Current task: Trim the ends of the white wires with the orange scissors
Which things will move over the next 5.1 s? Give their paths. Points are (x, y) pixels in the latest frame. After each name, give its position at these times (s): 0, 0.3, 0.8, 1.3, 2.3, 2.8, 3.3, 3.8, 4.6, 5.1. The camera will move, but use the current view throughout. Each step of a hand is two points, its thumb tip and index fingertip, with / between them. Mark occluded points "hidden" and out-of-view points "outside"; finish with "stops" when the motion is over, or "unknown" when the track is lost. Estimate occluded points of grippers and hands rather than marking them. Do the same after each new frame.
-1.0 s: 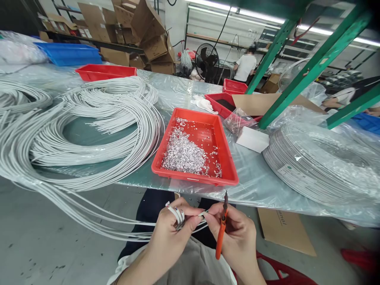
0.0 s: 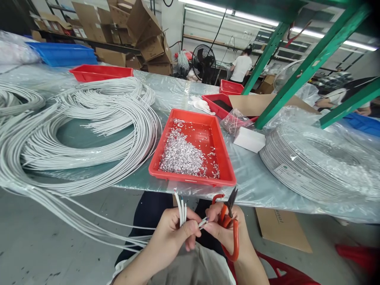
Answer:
orange-handled scissors: (229, 222) (236, 187) (221, 223) (218, 232) hidden hidden (228, 204) (225, 205) (228, 225) (224, 232)
bunch of white wires: (182, 215) (179, 209) (169, 209) (170, 209) (180, 201) (182, 207) (184, 213) (178, 204) (172, 216) (174, 221)
left hand: (202, 219)/(201, 229) (195, 209)/(200, 215) (188, 206)/(190, 212) (195, 212)/(191, 214) (194, 210)/(197, 212) unknown
right hand: (201, 230)/(208, 228) (212, 184)/(214, 185) (219, 231)/(206, 195) (219, 237)/(204, 210) unknown

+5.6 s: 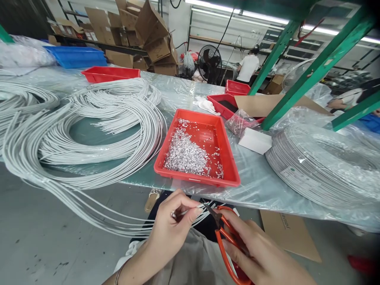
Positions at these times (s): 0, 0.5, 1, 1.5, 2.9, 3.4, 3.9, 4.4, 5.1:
orange-handled scissors: (226, 234) (230, 237) (230, 236) (233, 223) (237, 215) (234, 209) (230, 162) (224, 224) (239, 216)
bunch of white wires: (177, 215) (180, 216) (181, 218) (180, 210) (182, 211) (185, 213) (184, 211) (181, 210) (178, 209)
left hand: (197, 206)/(199, 214) (197, 205)/(204, 223) (197, 207)/(204, 218) (196, 198)/(202, 206) (203, 199)/(205, 214) (204, 203)/(204, 220) (206, 201)/(205, 211) (202, 197)/(199, 208) (200, 199)/(199, 207)
right hand: (227, 240)/(214, 216) (235, 242)/(216, 218) (234, 248)/(216, 221) (231, 240)/(222, 197) (220, 213)/(215, 195) (208, 207)/(210, 210) (221, 170)/(225, 162) (233, 247)/(216, 209) (232, 219)/(230, 186)

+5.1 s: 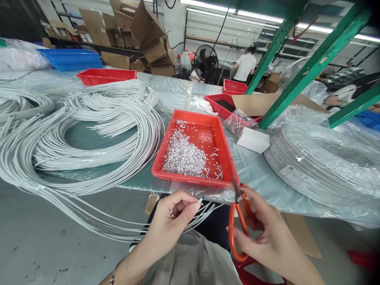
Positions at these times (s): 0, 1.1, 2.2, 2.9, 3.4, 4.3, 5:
orange-handled scissors: (239, 218) (234, 215) (229, 244) (232, 249) (229, 231) (231, 227) (235, 218)
bunch of white wires: (176, 213) (177, 214) (185, 224) (187, 235) (192, 231) (201, 251) (198, 218)
left hand: (199, 202)/(198, 210) (196, 203)/(195, 210) (206, 218)/(209, 223) (201, 223)/(200, 241) (210, 224)/(205, 241) (212, 263)/(211, 265) (203, 212)/(203, 220)
right hand: (232, 221)/(229, 188) (228, 219)/(226, 189) (230, 256)/(216, 232) (233, 250)/(214, 229) (207, 235)/(202, 226) (214, 261)/(217, 249) (204, 223)/(213, 228)

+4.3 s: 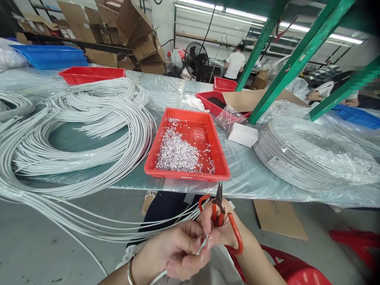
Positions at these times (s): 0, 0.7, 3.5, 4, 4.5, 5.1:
orange-handled scissors: (221, 216) (224, 208) hidden (267, 191) (281, 193) (227, 223)
bunch of white wires: (193, 241) (191, 211) (166, 152) (231, 220) (193, 192) (180, 197)
left hand: (204, 251)/(203, 253) (195, 205)/(195, 213) (173, 80)/(197, 87) (238, 239)/(232, 259) (210, 197)/(208, 194) (204, 206)/(201, 206)
right hand: (205, 248)/(209, 238) (196, 215)/(204, 219) unknown

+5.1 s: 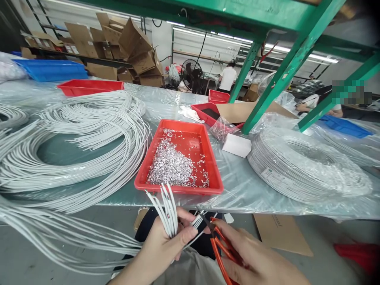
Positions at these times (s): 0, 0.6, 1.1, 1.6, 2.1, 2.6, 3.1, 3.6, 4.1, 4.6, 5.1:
orange-handled scissors: (220, 244) (226, 219) (221, 204) (221, 210) (214, 171) (232, 186) (218, 226) (220, 228) (224, 226) (233, 225) (222, 202)
bunch of white wires: (170, 215) (176, 207) (177, 203) (182, 210) (182, 194) (186, 212) (172, 200) (172, 204) (173, 203) (178, 202) (179, 203)
left hand: (195, 225)/(192, 225) (196, 214)/(195, 230) (202, 208)/(197, 217) (206, 226)/(203, 236) (191, 196)/(196, 204) (206, 215)/(207, 225) (196, 201)/(195, 208) (197, 206)/(190, 215) (200, 206)/(192, 209) (195, 214)/(190, 226) (200, 206)/(199, 219)
right hand: (224, 261)/(207, 229) (206, 225)/(206, 226) (204, 205)/(205, 211) (200, 208)/(199, 212) (207, 178)/(207, 167) (213, 191)/(219, 172) (225, 244)/(211, 208) (222, 237)/(207, 210) (225, 231)/(207, 205) (219, 230)/(213, 224) (195, 209)/(210, 208)

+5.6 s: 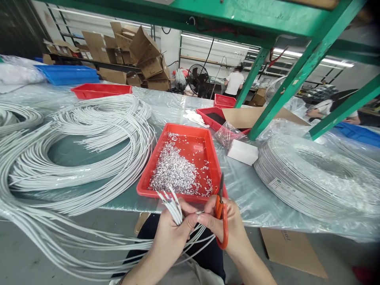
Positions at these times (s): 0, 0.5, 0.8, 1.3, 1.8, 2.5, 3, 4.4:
orange-handled scissors: (221, 212) (209, 171) (216, 204) (216, 239) (220, 242) (237, 227) (234, 231) (233, 247)
bunch of white wires: (176, 211) (179, 210) (172, 204) (170, 213) (170, 215) (187, 226) (192, 223) (188, 216)
left hand: (201, 212)/(196, 220) (195, 209)/(201, 218) (186, 204)/(193, 202) (195, 212)/(186, 219) (198, 218)/(191, 222) (209, 236)/(210, 253) (211, 245)/(207, 251) (208, 234)/(196, 249)
right hand: (195, 218)/(210, 220) (203, 183)/(204, 169) (211, 217)/(205, 185) (223, 258)/(210, 216) (225, 251)/(211, 218) (216, 241)/(213, 235) (214, 248)/(216, 243) (205, 235)/(202, 236)

